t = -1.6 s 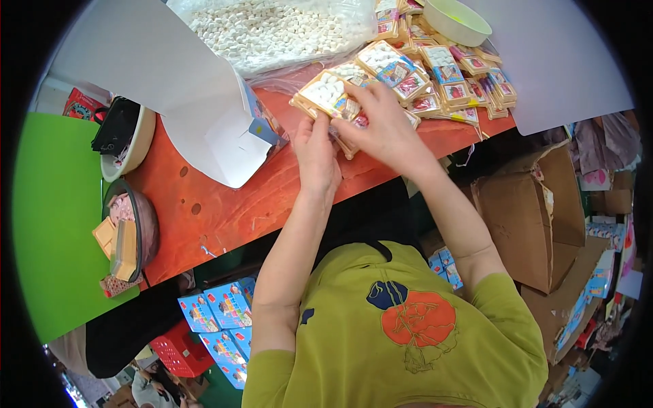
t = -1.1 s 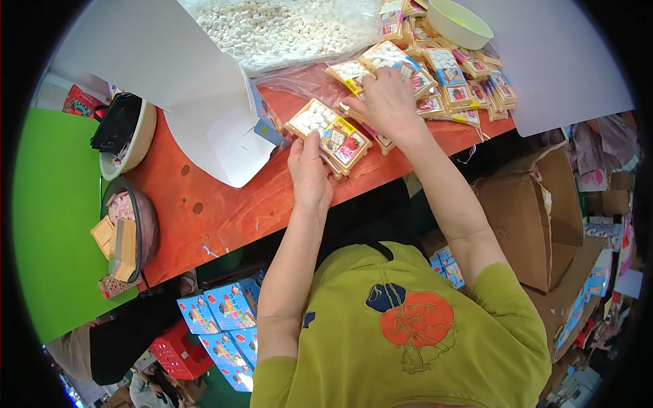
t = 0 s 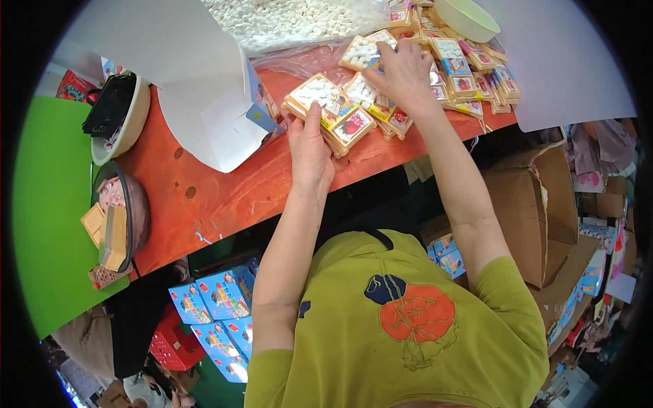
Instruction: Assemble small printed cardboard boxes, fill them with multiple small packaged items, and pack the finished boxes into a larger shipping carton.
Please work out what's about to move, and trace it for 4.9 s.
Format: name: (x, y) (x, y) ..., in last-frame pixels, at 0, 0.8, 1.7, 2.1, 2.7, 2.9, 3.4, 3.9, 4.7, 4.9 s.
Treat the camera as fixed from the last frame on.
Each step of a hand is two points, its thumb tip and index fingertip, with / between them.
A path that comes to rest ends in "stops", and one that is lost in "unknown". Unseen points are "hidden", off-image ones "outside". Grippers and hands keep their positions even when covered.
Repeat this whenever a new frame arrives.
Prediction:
blue printed cardboard box: (227, 112) (227, 112) (244, 104) (233, 91) (223, 93) (227, 92) (225, 93) (225, 81) (221, 86) (222, 88)
stack of candy packs: (329, 112) (320, 102) (179, 88) (234, 89) (230, 91) (235, 89) (225, 89) (231, 77) (218, 91) (218, 91)
blue-banded candy packs: (372, 57) (332, 88) (181, 73) (234, 78) (227, 77) (232, 76) (223, 78) (231, 67) (229, 73) (229, 73)
purple-banded candy packs: hidden (387, 58) (387, 58) (387, 58) (387, 58) (387, 58) (387, 58) (387, 58) (381, 47) (258, 20)
left hand: (312, 103)/(318, 97) (305, 100)/(303, 86) (181, 74)/(172, 83) (229, 75)/(229, 75) (214, 81)/(225, 77) (224, 78)/(232, 83) (230, 91)/(212, 92) (243, 81)/(244, 65) (208, 118)/(175, 125) (199, 123)/(192, 117)
right hand: (369, 72)/(382, 44) (341, 93)/(344, 70) (272, 70)/(251, 68) (277, 66)/(266, 66) (276, 66)/(263, 66) (277, 69)/(264, 68) (273, 68)/(257, 67) (274, 67)/(256, 68) (384, 59)/(393, 33) (295, 34)/(284, 1)

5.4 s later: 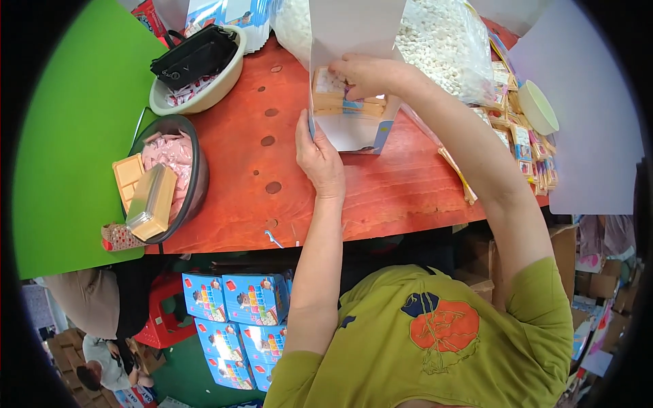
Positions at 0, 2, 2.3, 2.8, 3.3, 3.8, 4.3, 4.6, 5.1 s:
purple-banded candy packs: (345, 86) (362, 88) stops
stack of yellow-banded candy packs: (457, 173) (487, 126) (478, 121) (457, 163) (453, 177) (452, 178) (453, 178) (456, 180) (437, 174)
pink-banded candy packs: hidden hidden hidden (504, 156) (503, 150) (533, 152) (509, 147) (478, 152) (488, 173)
left hand: (314, 124)/(305, 112) (454, 165)/(447, 155) (449, 166)/(443, 158) (437, 160)/(419, 145) (442, 190)/(435, 170) (444, 200)/(434, 171) (448, 203)/(438, 171) (448, 198)/(435, 168) (414, 185)/(399, 175)
right hand: (352, 96)/(332, 72) (468, 132)/(490, 113) (462, 138)/(482, 108) (443, 180)/(453, 136) (480, 153)/(499, 140) (511, 153)/(534, 138) (490, 152)/(509, 130) (459, 157)/(469, 129) (430, 195)/(440, 151)

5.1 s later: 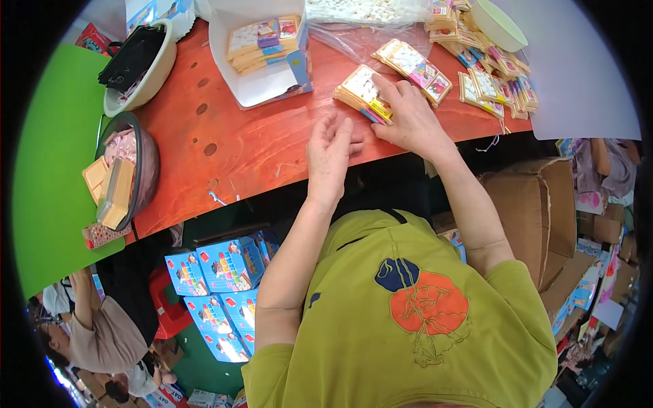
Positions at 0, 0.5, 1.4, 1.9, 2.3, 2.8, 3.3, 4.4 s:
blue printed cardboard box: (262, 53) (262, 53) (264, 48) (260, 49) (262, 50) (262, 50) (281, 57) (282, 57)
stack of yellow-banded candy packs: (369, 98) (258, 129) (208, 49) (250, 45) (253, 44) (261, 55) (286, 77) (299, 74)
left hand: (348, 116)/(337, 111) (291, 124)/(262, 106) (231, 39)/(214, 39) (287, 46)/(250, 47) (289, 48)/(264, 43) (275, 93)/(252, 87) (262, 101)/(254, 99) (306, 92)/(308, 86)
right hand: (377, 126)/(378, 77) (319, 105)/(294, 55) (302, 7)/(289, 16) (298, 11)/(287, 14) (253, 22)/(246, 4) (262, 49)/(250, 51) (271, 79)/(256, 70) (265, 80)/(264, 81)

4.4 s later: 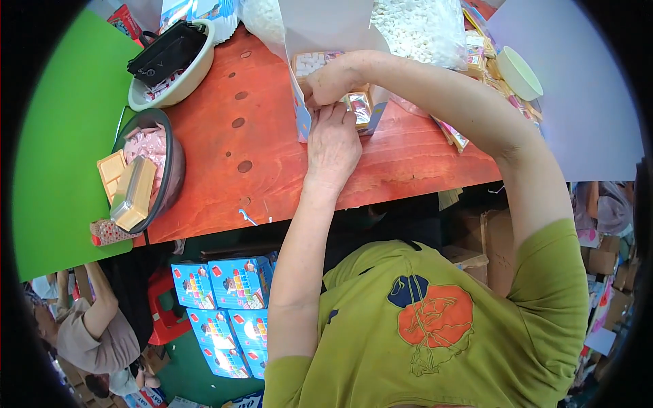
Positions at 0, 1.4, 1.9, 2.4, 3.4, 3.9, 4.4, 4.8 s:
blue printed cardboard box: (335, 87) (329, 85) (332, 89) (334, 87) (329, 84) (332, 76) (320, 75) (331, 79)
stack of yellow-banded candy packs: (352, 107) (335, 117) (335, 117) (335, 117) hidden hidden hidden hidden
pink-banded candy packs: (452, 135) (439, 109) (356, 80) (332, 106) (333, 98) (339, 97) (320, 102) (339, 103)
left hand: (349, 124)/(350, 118) (339, 152)/(342, 129) (303, 121)/(291, 117) (317, 131)/(304, 123) (359, 116)/(354, 105) (352, 94)/(348, 88) (347, 76)/(334, 64) (312, 142)/(320, 133)
right hand: (311, 104)/(306, 104) (429, 124)/(440, 92) (376, 89)/(353, 60) (345, 118)/(313, 90) (334, 78)/(320, 68) (346, 54)/(339, 55) (410, 121)/(402, 110) (394, 143)/(389, 136)

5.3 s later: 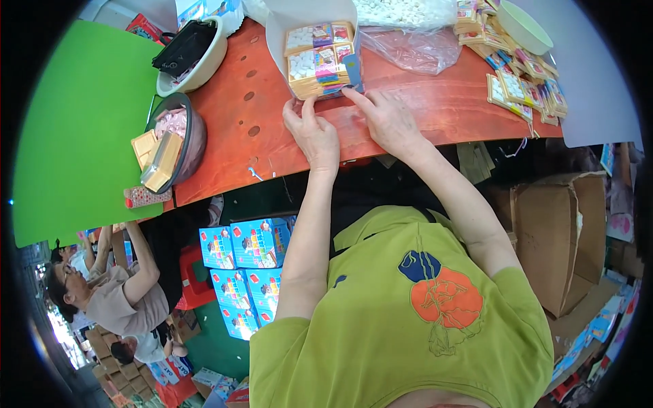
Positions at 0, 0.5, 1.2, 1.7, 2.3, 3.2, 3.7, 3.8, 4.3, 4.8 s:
yellow-banded candy packs: (517, 91) (517, 91) (517, 91) (510, 93) (495, 94) (306, 21) (310, 42) (309, 41) (292, 49) (302, 36)
left hand: (313, 117)/(311, 96) (325, 125)/(325, 104) (311, 125)/(309, 110) (420, 132)/(430, 126) (458, 118)/(463, 114) (292, 67)/(272, 60) (294, 76)/(280, 62) (296, 76)/(281, 61) (294, 76)/(275, 62) (311, 127)/(293, 112)
right hand: (363, 113)/(349, 91) (359, 106)/(344, 85) (515, 124)/(511, 105) (518, 108)/(511, 77) (496, 116)/(504, 83) (338, 19)/(304, 4) (328, 49)/(293, 32) (321, 50)/(294, 32) (309, 52)/(301, 46) (509, 73)/(513, 62)

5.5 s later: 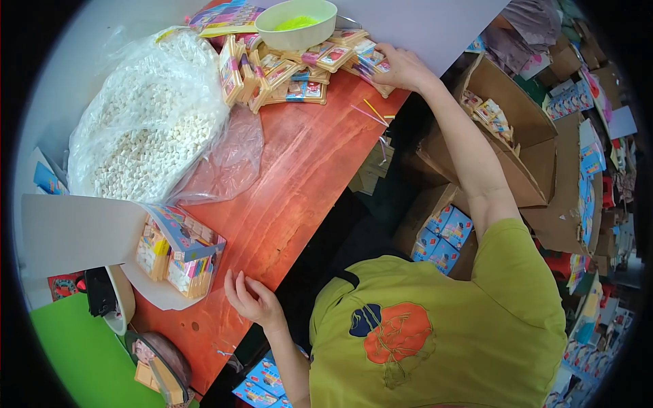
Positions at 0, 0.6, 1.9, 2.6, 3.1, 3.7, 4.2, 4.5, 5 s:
stack of blue-banded candy packs: (373, 59) (390, 103) (172, 254) (177, 255) (189, 250) (176, 269) (195, 270) stops
left hand: (246, 279)/(239, 273) (257, 271)/(249, 262) (193, 288)/(179, 291) (216, 254)/(199, 259) (221, 254)/(207, 257) (172, 272)/(163, 261) (161, 233)/(145, 228) (162, 234)/(143, 226) (146, 240)/(141, 238)
right hand: (375, 79)/(378, 48) (405, 122)/(389, 94) (185, 250)/(166, 246) (190, 255)/(164, 252) (198, 251)/(183, 244) (189, 262)/(177, 261) (335, 141)/(328, 130) (369, 83)/(381, 58) (376, 92)/(387, 66)

